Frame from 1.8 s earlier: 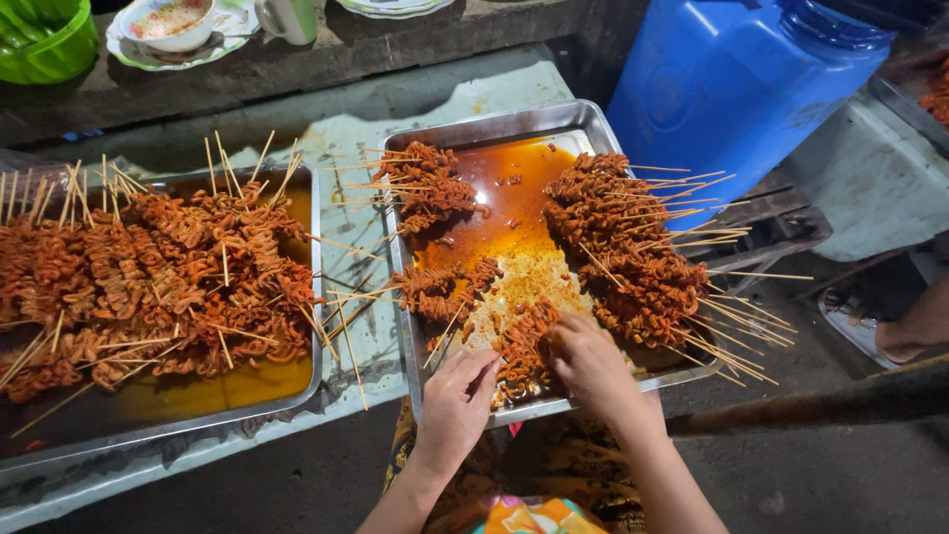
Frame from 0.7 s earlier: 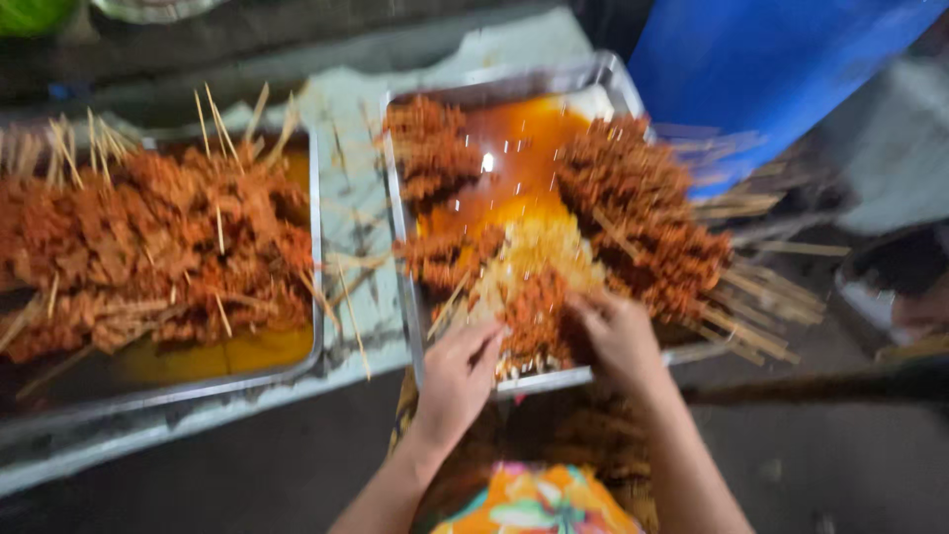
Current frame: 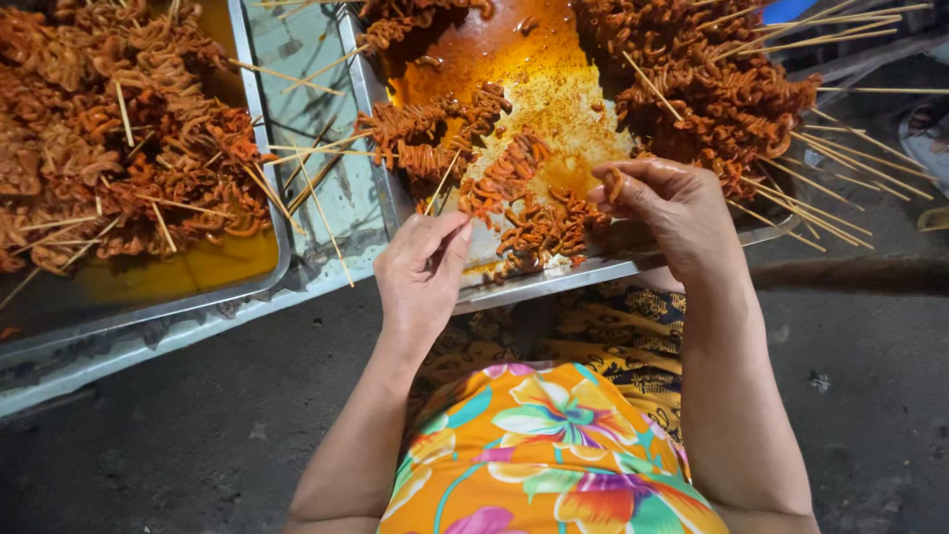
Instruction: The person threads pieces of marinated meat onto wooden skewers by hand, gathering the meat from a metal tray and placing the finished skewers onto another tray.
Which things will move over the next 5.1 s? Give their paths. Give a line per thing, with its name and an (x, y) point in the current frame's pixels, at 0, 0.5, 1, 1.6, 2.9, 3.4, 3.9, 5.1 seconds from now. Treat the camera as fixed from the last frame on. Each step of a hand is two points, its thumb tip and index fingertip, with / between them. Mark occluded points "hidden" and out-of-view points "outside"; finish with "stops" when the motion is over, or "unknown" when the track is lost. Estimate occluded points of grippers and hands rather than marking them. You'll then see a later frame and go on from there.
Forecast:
wooden skewer with marinated meat: (501, 175) (508, 180) (505, 177) (504, 177) (507, 176) (509, 178) (510, 176) (539, 201)
small strip of marinated meat: hidden hidden hidden hidden hidden hidden (575, 212) (590, 177)
left hand: (467, 229)/(463, 217) (472, 231)/(469, 221) (470, 229)/(467, 219) (471, 228)/(467, 219) (472, 226)/(467, 215) (473, 226)/(470, 215) (471, 227)/(468, 217) (487, 244)/(487, 230)
right hand: (623, 183)/(606, 172) (621, 191)/(613, 176) (575, 245)/(580, 223) (618, 223)/(613, 207) (598, 217)/(597, 195) (539, 234)/(547, 221) (584, 194)/(587, 181) (611, 164)/(609, 154)

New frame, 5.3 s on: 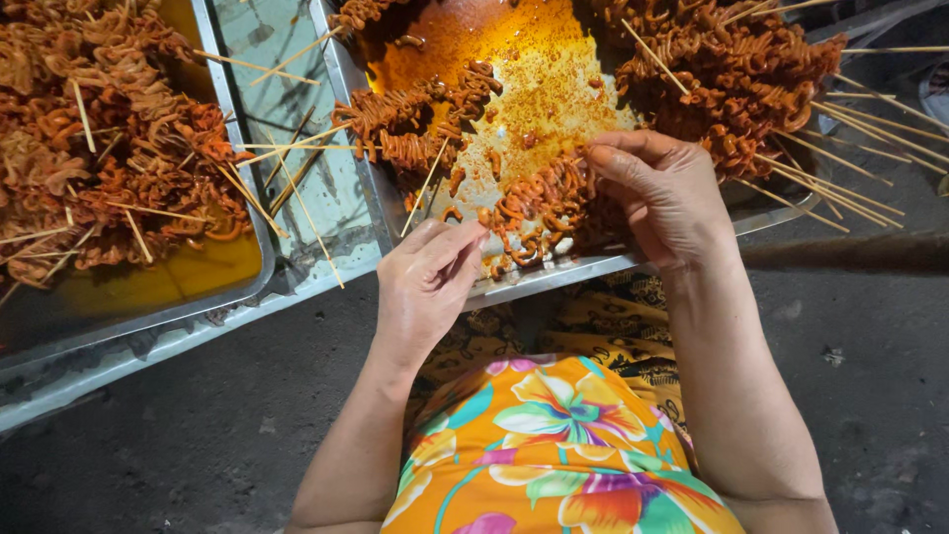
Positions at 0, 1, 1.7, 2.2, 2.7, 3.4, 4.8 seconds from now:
small strip of marinated meat: (589, 169) (584, 157) (582, 157) (577, 162) (569, 153) (568, 161) (576, 154)
right hand: (604, 156)/(601, 142) (600, 149)/(602, 134) (607, 146)/(605, 130) (602, 156)/(602, 139) (593, 156)/(588, 137) (569, 190)/(558, 189) (605, 146)/(597, 137)

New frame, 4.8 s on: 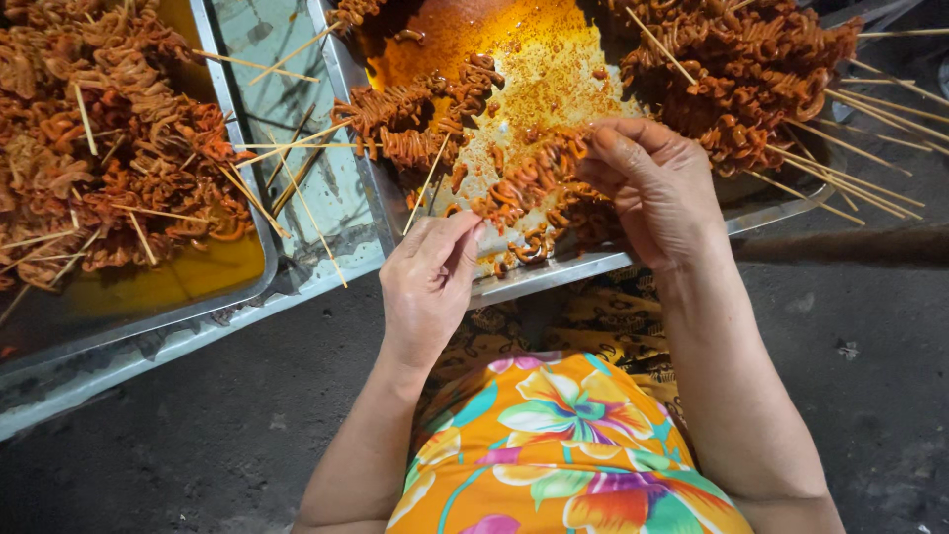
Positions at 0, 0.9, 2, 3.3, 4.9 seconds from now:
wooden skewer with marinated meat: (534, 177) (532, 181) (538, 162) (516, 52) hidden
left hand: (482, 230)/(475, 219) (485, 232)/(482, 221) (480, 230)/(476, 218) (476, 156)/(483, 141) outside
right hand: (609, 136)/(601, 128) (595, 142)/(595, 129) (524, 200)/(528, 147) (542, 221)/(547, 195) (540, 238)/(546, 215)

